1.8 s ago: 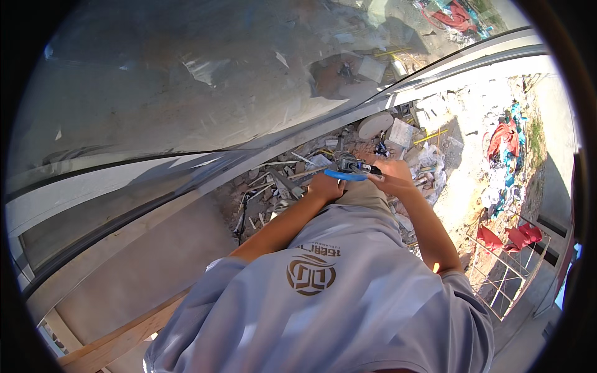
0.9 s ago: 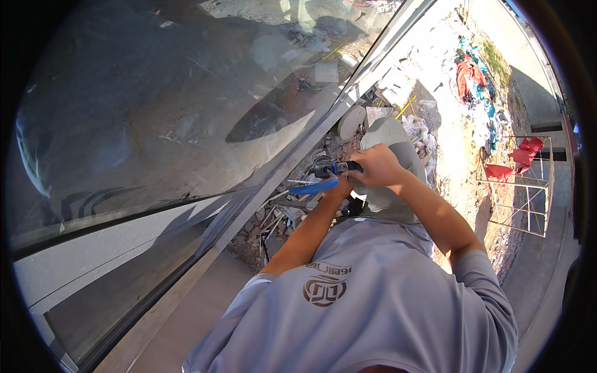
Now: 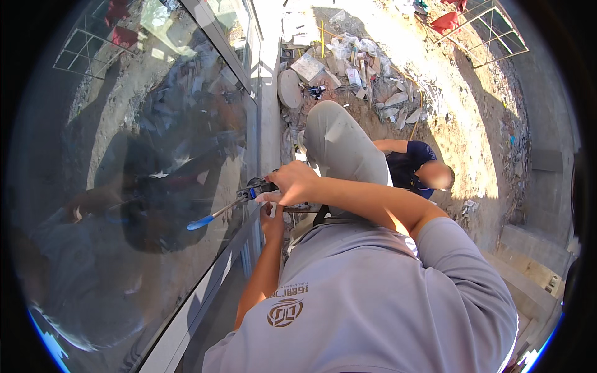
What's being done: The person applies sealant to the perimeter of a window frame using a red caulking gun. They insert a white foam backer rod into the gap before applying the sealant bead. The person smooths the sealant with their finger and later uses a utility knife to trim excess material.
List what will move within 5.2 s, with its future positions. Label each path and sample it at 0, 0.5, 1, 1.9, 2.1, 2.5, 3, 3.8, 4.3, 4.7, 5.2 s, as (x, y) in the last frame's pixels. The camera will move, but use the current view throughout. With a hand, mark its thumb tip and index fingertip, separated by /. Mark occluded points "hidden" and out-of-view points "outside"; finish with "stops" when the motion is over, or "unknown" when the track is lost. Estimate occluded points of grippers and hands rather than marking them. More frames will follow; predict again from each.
red caulking gun: (257, 188) (256, 204) (250, 213) (230, 214) (226, 215) (241, 232) (259, 248) (288, 274) (300, 263) (292, 261) (287, 252)
left hand: (280, 203)/(267, 202) (223, 207)/(234, 207) (207, 225)/(224, 229) (192, 280)/(203, 277) (203, 273)/(208, 274) (234, 284)/(237, 290) (262, 284)/(265, 292) (278, 282)/(287, 289) (294, 266)/(299, 275) (288, 260)/(292, 269) (285, 248)/(288, 255)
right hand: (260, 199)/(285, 188) (269, 210)/(276, 211) (304, 184)/(313, 182) (309, 205)/(319, 191) (315, 208)/(320, 191) (335, 205)/(335, 189) (333, 204)/(325, 184) (336, 182)/(333, 170) (339, 171)/(340, 158) (341, 179)/(344, 155) (340, 170)/(340, 158)

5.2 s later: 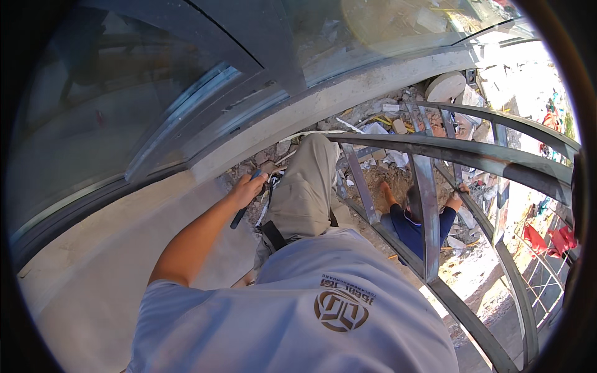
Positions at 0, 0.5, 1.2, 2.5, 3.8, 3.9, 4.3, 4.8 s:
red caulking gun: (260, 183) (251, 203) (240, 211) (241, 224) (228, 205) (229, 207) (234, 209) (228, 207)
left hand: (265, 175)/(254, 189) (252, 195)/(249, 210) (235, 199)/(229, 211) (235, 224)/(238, 232) (227, 207)/(225, 217) (226, 207)/(224, 218) (230, 209)/(228, 220) (225, 209)/(223, 220)
right hand: (525, 234)/(531, 221) (437, 194)/(441, 193) (420, 244)/(421, 247) (238, 157)/(221, 150) (235, 155)/(221, 145) (233, 156)/(222, 146) stops

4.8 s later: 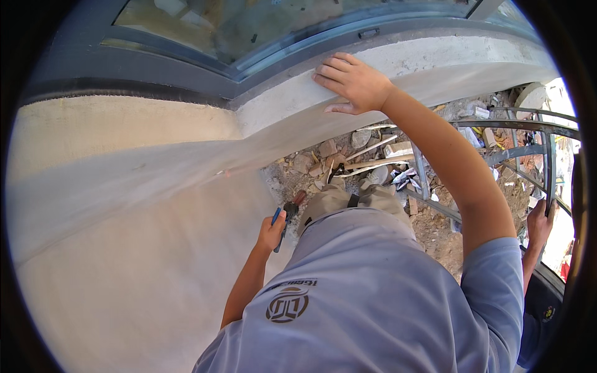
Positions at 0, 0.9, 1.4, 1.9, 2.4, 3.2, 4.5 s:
red caulking gun: (291, 208) (278, 214) (275, 218) (277, 218) (280, 219) (277, 223) (310, 200)
left hand: (283, 212)/(276, 231) (273, 214)/(274, 230) (272, 219)/(271, 235) (272, 218)/(272, 234) (273, 220)/(272, 236) (274, 229)/(269, 245) (299, 227)/(277, 227)
right hand: (331, 107)/(318, 76) (291, 80)/(291, 79) (289, 79)/(292, 78) (288, 80)/(285, 79) (287, 78)/(284, 76) (387, 149)/(384, 144) (339, 201)/(345, 201)

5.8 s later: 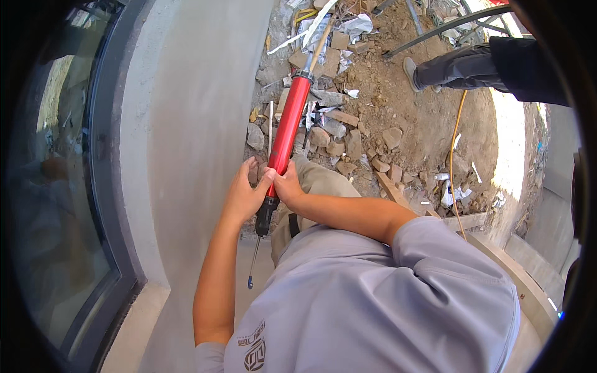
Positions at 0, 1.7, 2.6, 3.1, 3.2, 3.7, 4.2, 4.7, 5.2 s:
red caulking gun: (283, 149) (261, 204) (258, 209) (263, 204) (264, 210) (272, 232) (274, 238) stops
white foam strip: (309, 114) (309, 114) (308, 154) (300, 133) (299, 130) (299, 137) (314, 160) (312, 171) (319, 177)
left hand: (272, 174)/(252, 163) (269, 214)/(264, 207) (267, 219)/(262, 212) (270, 229)/(261, 209) (273, 239)/(264, 216) (279, 256)/(269, 231) (283, 260)/(273, 237) (285, 260)/(275, 240) (287, 258)/(280, 234)
right hand: (264, 170)/(274, 162) (308, 155)/(306, 149) (311, 157)/(318, 155) (316, 139)/(306, 140) (319, 138)/(305, 138) (348, 149)/(299, 143) (369, 180)/(303, 154) (350, 194)/(291, 166) (352, 210)/(286, 177)

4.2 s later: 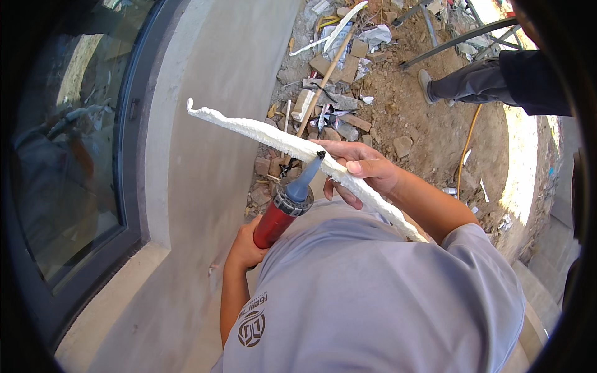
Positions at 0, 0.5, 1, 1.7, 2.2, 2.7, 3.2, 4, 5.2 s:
red caulking gun: (274, 222) (277, 225) (277, 223) (278, 209) (275, 202) (275, 213) (277, 214) (279, 208) (267, 218)
white foam strip: (310, 151) (305, 159) (310, 163) (313, 128) (319, 113) (310, 114) (302, 115) (307, 106) (323, 122)
right hand: (351, 169)/(303, 146) (330, 176)/(292, 155) (331, 189)/(286, 163) (311, 141)/(296, 139) (317, 129)/(297, 121) (308, 133)/(291, 122) (300, 133)/(285, 126) (312, 112)/(298, 121) (335, 138)/(321, 106)

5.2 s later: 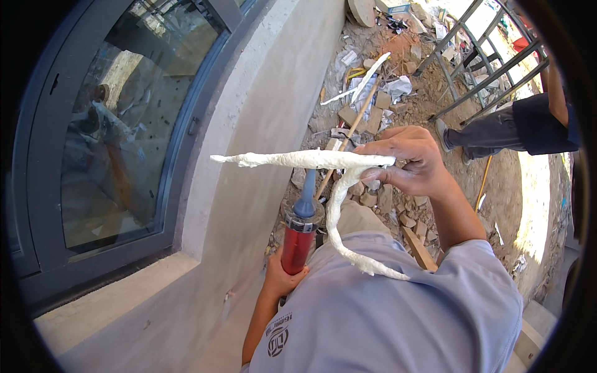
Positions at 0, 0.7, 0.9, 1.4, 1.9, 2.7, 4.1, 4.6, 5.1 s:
red caulking gun: (297, 248) (293, 252) (294, 251) (283, 246) (216, 283) (218, 295) (226, 273) (252, 222) (249, 208)
white foam strip: (359, 161) (352, 176) (357, 179) (383, 123) (381, 155) (381, 155) (381, 155) (381, 155) hidden
left hand: (305, 266)/(298, 254) (305, 271)/(296, 254) (305, 270)/(297, 253) (297, 266)/(289, 253) (231, 283)/(201, 264) (225, 302)/(186, 289) (265, 255)/(230, 249) (266, 273)/(236, 237) (226, 292)/(218, 253)
right hand: (368, 173)/(359, 148) (367, 198)/(362, 168) (371, 202)/(370, 171) (395, 130)/(399, 123) (407, 158)/(412, 155) (403, 149)/(378, 167) (360, 206)/(365, 201) (332, 195)/(332, 167) (341, 178)/(338, 149)

